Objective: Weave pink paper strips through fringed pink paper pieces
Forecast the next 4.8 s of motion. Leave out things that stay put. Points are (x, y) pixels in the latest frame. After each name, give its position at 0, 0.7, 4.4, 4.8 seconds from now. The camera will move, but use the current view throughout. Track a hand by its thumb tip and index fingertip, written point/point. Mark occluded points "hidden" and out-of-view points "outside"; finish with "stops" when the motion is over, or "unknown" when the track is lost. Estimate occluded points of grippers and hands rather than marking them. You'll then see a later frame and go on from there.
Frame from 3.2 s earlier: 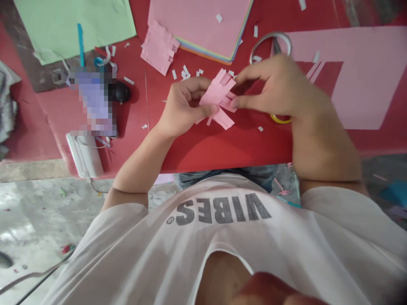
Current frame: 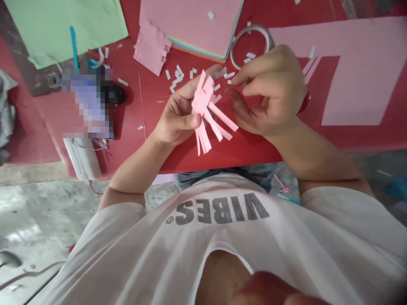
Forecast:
fringed pink woven paper piece: (206, 106) (224, 126) hidden (200, 122)
right hand: (230, 96)/(239, 99) (237, 83)/(251, 81) (225, 106)/(234, 104) (229, 96)/(225, 95)

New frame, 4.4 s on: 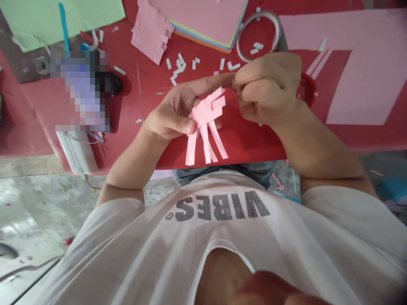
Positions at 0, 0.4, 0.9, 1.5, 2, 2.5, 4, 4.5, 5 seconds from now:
fringed pink woven paper piece: hidden (203, 116) (202, 116) (201, 114) (165, 108) (183, 108) (225, 131) (210, 111) (222, 128)
small piece of tape: (233, 85) (234, 81) (235, 81) (232, 80) (221, 55) (228, 64) (233, 68) (246, 54) (235, 63)
right hand: (231, 100)/(239, 99) (236, 89)/(231, 88) (236, 90)/(234, 86) (228, 93)/(231, 87) (237, 84)/(237, 82) (235, 68)/(233, 58) (236, 76)/(235, 82) (247, 59)/(247, 63) (240, 68)/(237, 73)

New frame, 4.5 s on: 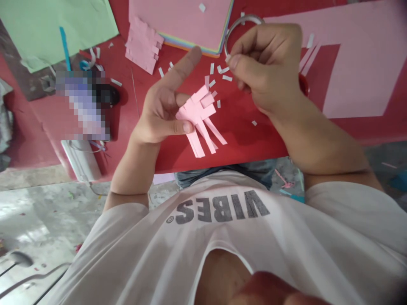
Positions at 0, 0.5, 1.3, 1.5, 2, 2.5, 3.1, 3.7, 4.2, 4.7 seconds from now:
fringed pink woven paper piece: (200, 115) (214, 130) (217, 127) (215, 123) (213, 120) (178, 70) (193, 72) (195, 72) (185, 68) (183, 69)
small piece of tape: (228, 59) (220, 68) (221, 68) (220, 66) (223, 68) (223, 54) (223, 33) (217, 30) (202, 88) (201, 87)
left hand: (190, 132)/(190, 59) (206, 137)/(208, 72) (213, 139)/(217, 72) (210, 140)/(212, 69) (205, 133)/(209, 72) (176, 73)/(169, 60) (194, 83)/(183, 61) (197, 85)/(188, 73) (188, 81)/(184, 81) (189, 82)/(184, 80)
right hand: (230, 64)/(230, 68) (226, 73)/(222, 78) (223, 74)/(220, 80) (221, 71)/(218, 78) (221, 70)/(223, 75) (185, 96)/(191, 63) (197, 98)/(218, 36) (207, 86)/(218, 37) (204, 85)/(207, 95) (204, 85)/(202, 90)

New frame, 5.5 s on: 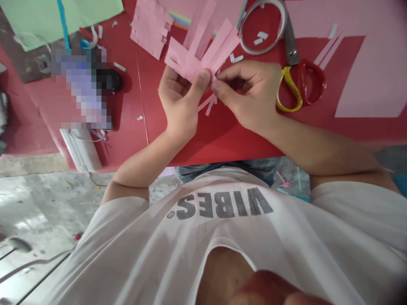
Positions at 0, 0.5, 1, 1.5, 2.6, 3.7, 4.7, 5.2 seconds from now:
fringed pink woven paper piece: (198, 51) (198, 52) (202, 52) (199, 53) (197, 54) (222, 91) (203, 50) (204, 51)
left hand: (205, 75)/(194, 66) (207, 72)/(197, 68) (208, 70)/(198, 70) (205, 71)/(196, 69) (204, 71)/(193, 65) (194, 74)/(181, 74) (208, 68)/(196, 61) (207, 70)/(199, 60)
right hand: (211, 81)/(215, 87) (207, 86)/(219, 89) (215, 78)/(222, 84) (211, 83)/(219, 87) (214, 81)/(216, 85) (218, 84)/(222, 81) (215, 68)/(222, 81) (212, 67)/(221, 84)

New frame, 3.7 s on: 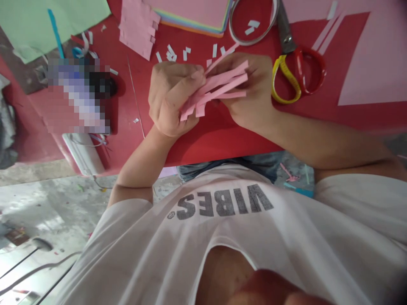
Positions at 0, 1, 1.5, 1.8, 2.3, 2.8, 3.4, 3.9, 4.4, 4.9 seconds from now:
fringed pink woven paper piece: (212, 87) (185, 48) (187, 48) (192, 49) (190, 51) (191, 54) (206, 75) (204, 77) (203, 80) (203, 81)
left hand: (184, 72)/(173, 73) (192, 66)/(181, 59) (192, 68)/(184, 58) (196, 67)/(190, 63) (197, 65)/(188, 61) (195, 71)/(185, 54) (206, 89)/(199, 73) (210, 85)/(199, 69) (205, 85)/(201, 67) (203, 89)/(198, 63)
right hand: (204, 81)/(206, 78) (197, 65)/(209, 78) (195, 64)/(208, 81) (201, 67)/(212, 85) (198, 65)/(212, 81) (228, 36)/(226, 47) (215, 74)/(221, 80) (214, 73)/(219, 79) (215, 71)/(215, 75) (218, 62)/(214, 64)

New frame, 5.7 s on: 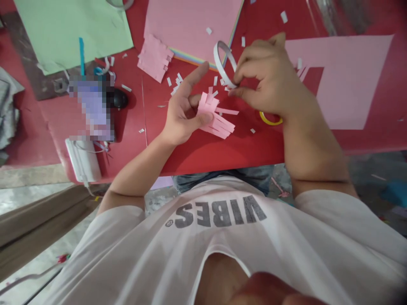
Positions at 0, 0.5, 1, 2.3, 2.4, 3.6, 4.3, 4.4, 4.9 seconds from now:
fringed pink woven paper piece: (214, 115) (216, 121) (213, 125) (218, 128) (218, 127) (214, 122) (209, 123) (208, 126) (207, 128)
thin white tape roll: (226, 65) (223, 75) hidden (244, 61) (244, 62) (229, 79) (223, 89) (222, 91) (218, 96)
left hand: (209, 108)/(199, 69) (210, 117)/(200, 71) (207, 113)/(201, 70) (209, 118)/(210, 84) (211, 121)/(213, 86) (213, 124)/(208, 104) (205, 113)/(200, 110) (205, 117)/(201, 112) (208, 114)/(203, 115)
right hand: (232, 93)/(238, 91) (221, 106)/(230, 111) unknown

